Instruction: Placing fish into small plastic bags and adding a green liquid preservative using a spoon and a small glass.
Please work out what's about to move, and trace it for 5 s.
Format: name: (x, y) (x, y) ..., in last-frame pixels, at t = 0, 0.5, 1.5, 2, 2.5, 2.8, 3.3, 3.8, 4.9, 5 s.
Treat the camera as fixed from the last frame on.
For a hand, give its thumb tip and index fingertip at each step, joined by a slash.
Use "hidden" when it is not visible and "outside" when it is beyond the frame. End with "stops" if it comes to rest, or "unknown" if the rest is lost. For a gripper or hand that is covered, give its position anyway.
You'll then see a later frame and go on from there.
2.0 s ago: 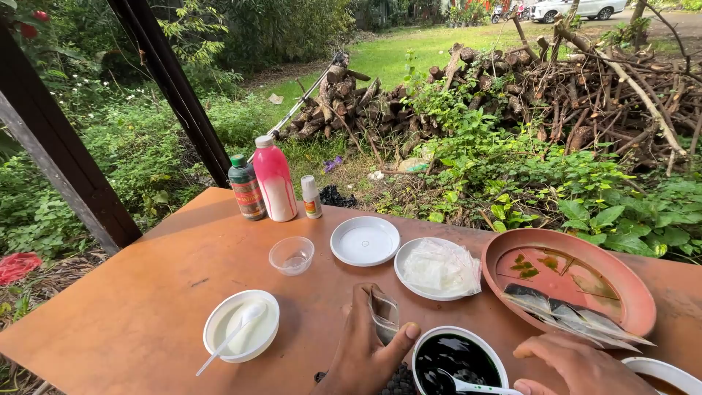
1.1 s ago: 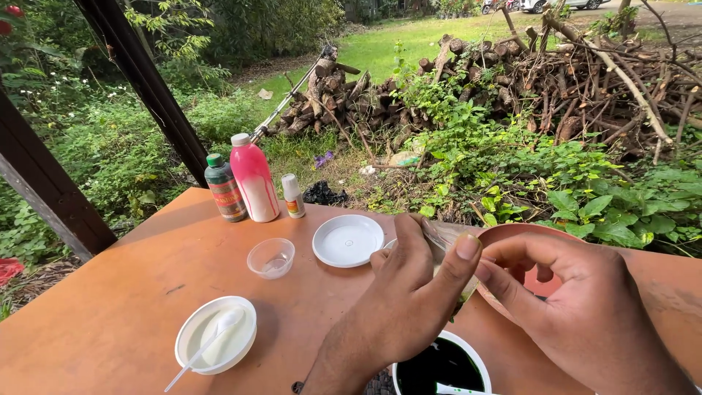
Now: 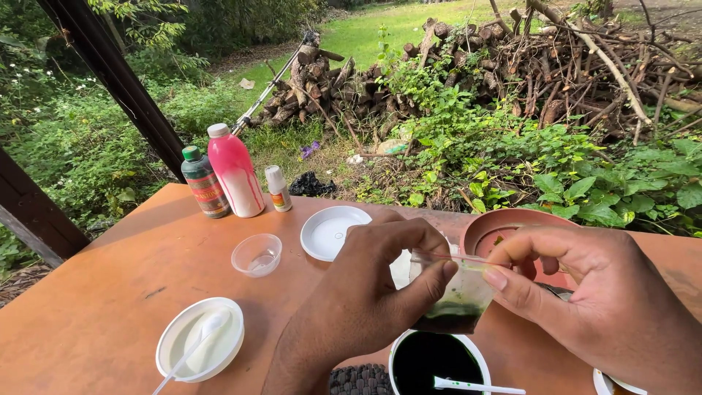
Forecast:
small zip bag of dark green liquid: (457, 294) (468, 311) (475, 303) (521, 261) (603, 262) (618, 278) (633, 280) stops
small clear zip bag: hidden hidden hidden hidden hidden hidden hidden (417, 259) (432, 300) (431, 304)
left hand: (450, 264)/(444, 268) (463, 276)/(461, 286) (443, 275)/(431, 284) (419, 249)/(406, 222) (417, 251)/(402, 229) (420, 253)/(402, 231) (359, 234)/(355, 218) (305, 228)/(305, 214) (448, 256)/(425, 287) (447, 254)/(428, 292)
right hand: (487, 276)/(487, 292) (481, 285)/(482, 292) (505, 285)/(500, 290) (553, 238)/(551, 243) (631, 247)/(622, 258) (662, 282)/(674, 298) (494, 246)/(507, 253) (406, 249)/(408, 250) (455, 272)/(457, 300) (460, 287)/(440, 275)

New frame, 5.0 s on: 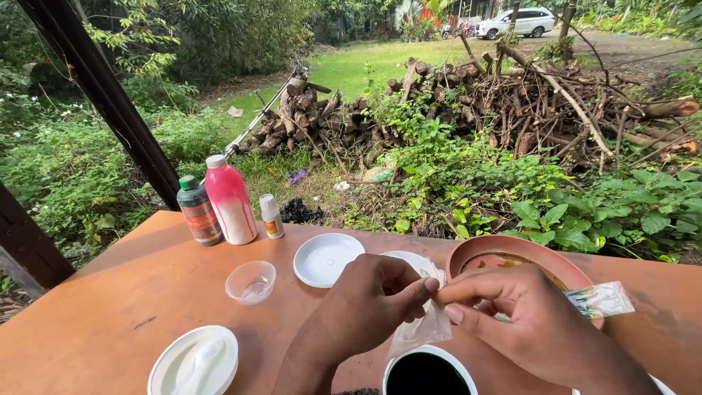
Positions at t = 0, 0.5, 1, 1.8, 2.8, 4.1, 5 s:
small clear zip bag: (423, 327) (433, 321) (446, 303) (450, 310) (513, 346) (378, 347) (379, 359)
white plastic spoon with green stains: outside outside outside outside hidden (453, 392) (459, 380)
left hand: (436, 281)/(421, 316) (431, 295)/(425, 316) (420, 295)/(409, 310) (459, 361)/(442, 245) (516, 364)/(495, 307) (403, 363)/(389, 327) (406, 378)/(381, 353)
right hand: (449, 311)/(431, 300) (440, 316)/(443, 305) (459, 297)/(454, 284) (453, 301)/(464, 309) (496, 308)/(472, 301) (477, 391)/(479, 389) (504, 377)/(486, 369)

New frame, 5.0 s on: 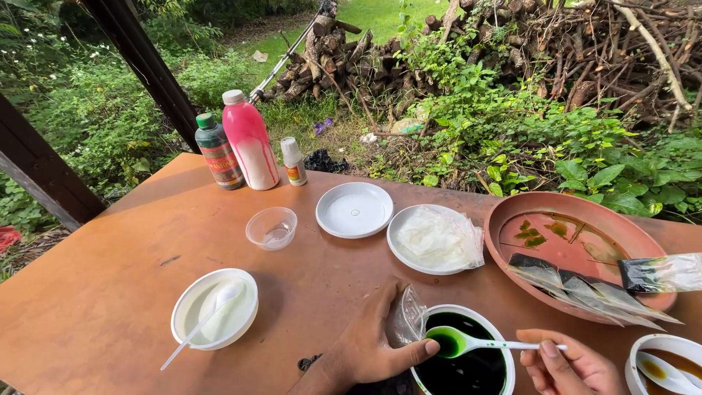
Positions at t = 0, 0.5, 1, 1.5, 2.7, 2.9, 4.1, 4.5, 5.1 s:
small clear zip bag: (406, 318) (405, 319) (404, 319) (405, 320) (413, 330) (417, 336) (415, 337) (412, 337) (410, 330)
white plastic spoon with green stains: (490, 343) (488, 343) (491, 355) (494, 370) (509, 344) (515, 336) (439, 321) (530, 323) (491, 349)
left hand: (436, 342)/(408, 311) (433, 339)/(409, 311) (431, 338)/(411, 312) (431, 339)/(411, 313) (439, 354)/(422, 320) (445, 360)/(427, 322) (441, 366)/(430, 318) (437, 361)/(430, 317) (438, 349)/(422, 325)
right hand: (542, 345)/(520, 334) (544, 348)/(518, 338) (550, 353)/(522, 350) (551, 356)/(525, 358) (576, 338)/(549, 333) (589, 331)/(559, 326) (465, 307)/(451, 314) (603, 322)/(578, 320) (556, 348)/(528, 344)

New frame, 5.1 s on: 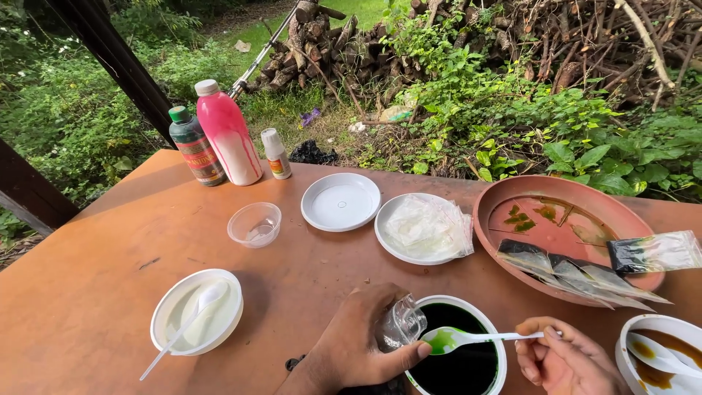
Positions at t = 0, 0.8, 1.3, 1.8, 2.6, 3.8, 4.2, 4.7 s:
small clear zip bag: (400, 325) (400, 326) (399, 326) (405, 333) (409, 339) (400, 323) stops
white plastic spoon with green stains: (484, 337) (486, 355) (493, 362) (504, 332) (443, 326) (472, 321) (476, 334) (480, 340)
left hand: (429, 344)/(412, 319) (427, 345)/(412, 319) (428, 343)/(410, 319) (436, 359)/(422, 322) (439, 370)/(428, 317) (437, 344)/(416, 308) (434, 346)/(414, 310) (433, 346)/(411, 318)
right hand: (548, 332)/(521, 330) (546, 332)/(521, 340) (546, 332)/(524, 344) (575, 312)/(548, 319) (471, 311)/(450, 324) (528, 312)/(503, 317) (530, 314)/(506, 324) (531, 314)/(507, 328)

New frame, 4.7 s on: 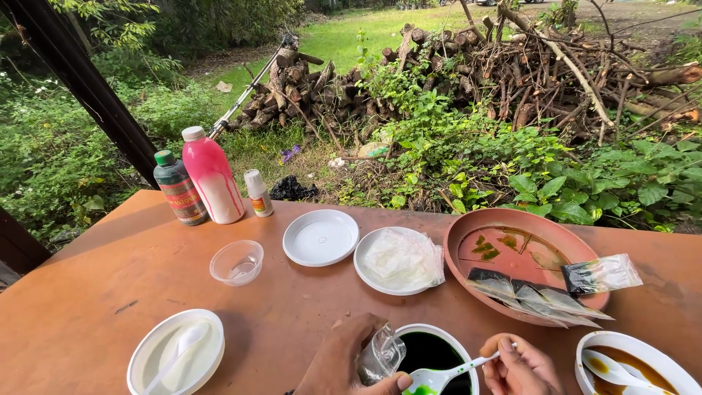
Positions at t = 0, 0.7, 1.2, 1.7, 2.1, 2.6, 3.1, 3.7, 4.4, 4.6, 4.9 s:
small clear zip bag: (381, 355) (381, 356) (380, 357) (382, 357) (382, 358) (382, 359) (382, 359) (387, 364) (385, 369) stops
white plastic spoon with green stains: (458, 369) (463, 378) (464, 383) (466, 384) (466, 381) (465, 377) (466, 374) (478, 343) (427, 354) (454, 334) (484, 333)
left hand: (410, 373)/(390, 348) (408, 376)/(389, 348) (409, 373)/(390, 348) (409, 375)/(391, 347) (409, 378)/(393, 346) (410, 378)/(389, 352) (412, 379)/(394, 350) (417, 387)/(406, 342) (414, 394)/(414, 326) (411, 393)/(407, 332) (406, 388)/(408, 321)
right hand: (503, 340)/(483, 355) (507, 343)/(487, 360) (502, 345)/(485, 365) (504, 346)/(488, 365) (506, 343)/(489, 361) (511, 343)/(492, 359) (512, 342)/(494, 358) (540, 314)/(518, 331) (466, 342)/(443, 354) (511, 314)/(484, 323) (546, 321)/(523, 330)

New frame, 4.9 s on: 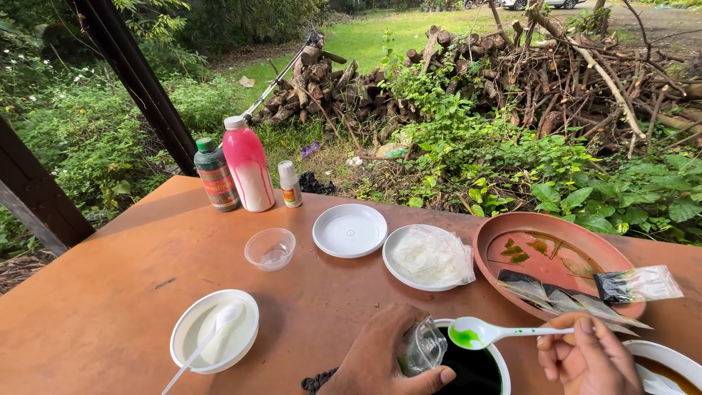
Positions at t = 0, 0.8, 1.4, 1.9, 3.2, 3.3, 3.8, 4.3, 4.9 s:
white plastic spoon with green stains: (513, 331) (490, 373) (492, 382) (490, 372) (502, 330) (494, 328) (453, 343) (515, 319) (498, 353)
left hand: (449, 369)/(448, 308) (445, 359)/(427, 327) (445, 359)/(427, 327) (445, 362)/(428, 325) (455, 372)/(445, 326) (457, 372)/(450, 322) (457, 376)/(453, 321) (454, 369)/(449, 324) (450, 366)/(436, 328)
right hand: (579, 323)/(554, 331) (548, 347)/(525, 360) (542, 345)/(522, 366) (543, 341)/(520, 357) (571, 301)/(543, 319) (563, 298)/(535, 316) (488, 330)/(467, 341) (598, 304)/(565, 308) (553, 342)/(532, 348)

